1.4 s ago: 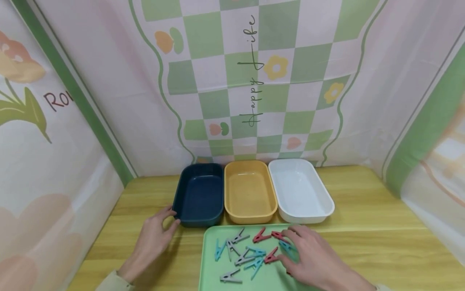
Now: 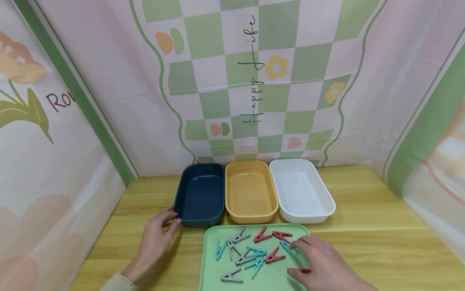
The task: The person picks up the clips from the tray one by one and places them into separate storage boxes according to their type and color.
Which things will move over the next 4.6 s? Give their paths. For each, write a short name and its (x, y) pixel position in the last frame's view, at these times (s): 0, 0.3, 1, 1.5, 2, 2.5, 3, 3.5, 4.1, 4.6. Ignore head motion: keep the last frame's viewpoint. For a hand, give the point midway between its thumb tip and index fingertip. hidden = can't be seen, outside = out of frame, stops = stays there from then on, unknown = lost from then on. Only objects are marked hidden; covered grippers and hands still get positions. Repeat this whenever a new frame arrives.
red clothespin: (300, 271) (300, 271) (295, 272) (293, 271) (289, 271) (288, 271) (287, 267) (286, 257) (285, 247) (283, 239)
right hand: (297, 259) (301, 265) (307, 274) (307, 273) (305, 273) (303, 271) (301, 263) (304, 254) (304, 246) (301, 238)

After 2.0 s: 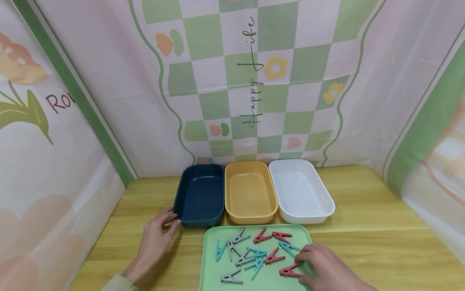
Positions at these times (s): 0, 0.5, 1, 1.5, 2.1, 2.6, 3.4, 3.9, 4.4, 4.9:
red clothespin: (289, 272) (288, 272) (287, 267) (286, 257) (285, 248) (282, 239) (276, 224) (270, 218) (262, 212) (254, 203)
right hand: (305, 274) (303, 272) (301, 263) (304, 255) (303, 246) (300, 238) (294, 223) (288, 217) (279, 210) (270, 202)

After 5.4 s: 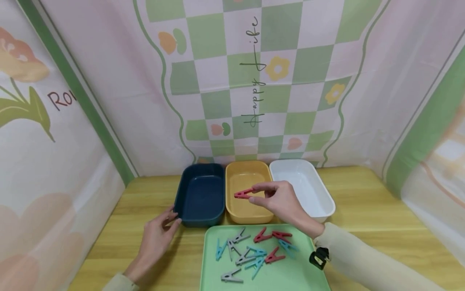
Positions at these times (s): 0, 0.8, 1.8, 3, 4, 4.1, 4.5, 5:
red clothespin: (244, 194) (233, 189) (218, 181) (207, 181) (196, 188) (196, 188) (194, 189) (194, 194)
right hand: (260, 194) (248, 188) (232, 181) (220, 180) (207, 186) (206, 187) (205, 188) (205, 194)

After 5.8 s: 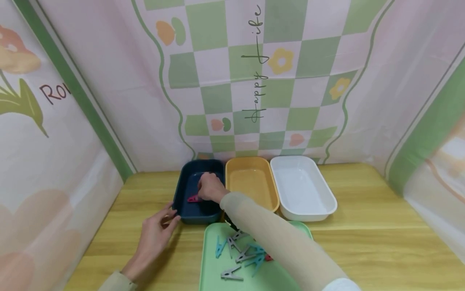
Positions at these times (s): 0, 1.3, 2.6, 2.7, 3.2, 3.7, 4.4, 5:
right hand: (207, 194) (218, 199) (261, 230) (264, 231) (273, 241) (280, 244) (286, 253) (289, 258)

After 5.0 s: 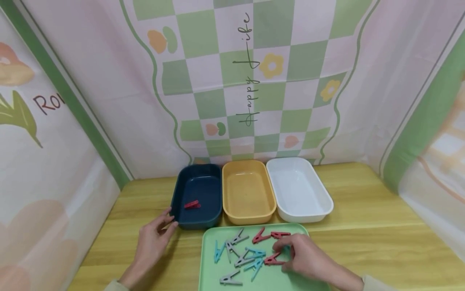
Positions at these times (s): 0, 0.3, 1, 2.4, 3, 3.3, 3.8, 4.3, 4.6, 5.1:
red clothespin: (273, 260) (273, 260) (274, 260) (274, 261) (273, 261) (272, 259) (272, 253) (272, 245) (272, 239) (273, 232)
right hand: (286, 260) (287, 260) (288, 255) (290, 262) (288, 261) (289, 260) (289, 254) (291, 246) (292, 240) (293, 233)

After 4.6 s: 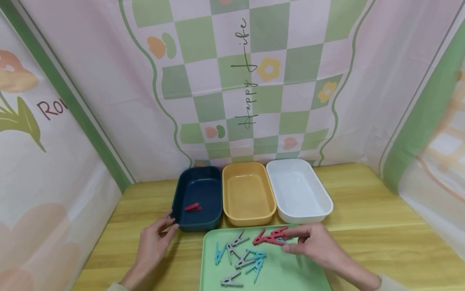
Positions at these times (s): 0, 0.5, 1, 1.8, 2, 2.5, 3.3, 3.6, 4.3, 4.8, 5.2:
red clothespin: (272, 239) (273, 232) (273, 227) (269, 215) (268, 213) (263, 208) (251, 199) (246, 194) (227, 190) (218, 189) (212, 190)
right hand: (292, 240) (293, 233) (292, 229) (288, 216) (286, 215) (281, 209) (268, 200) (263, 195) (243, 191) (234, 189) (227, 190)

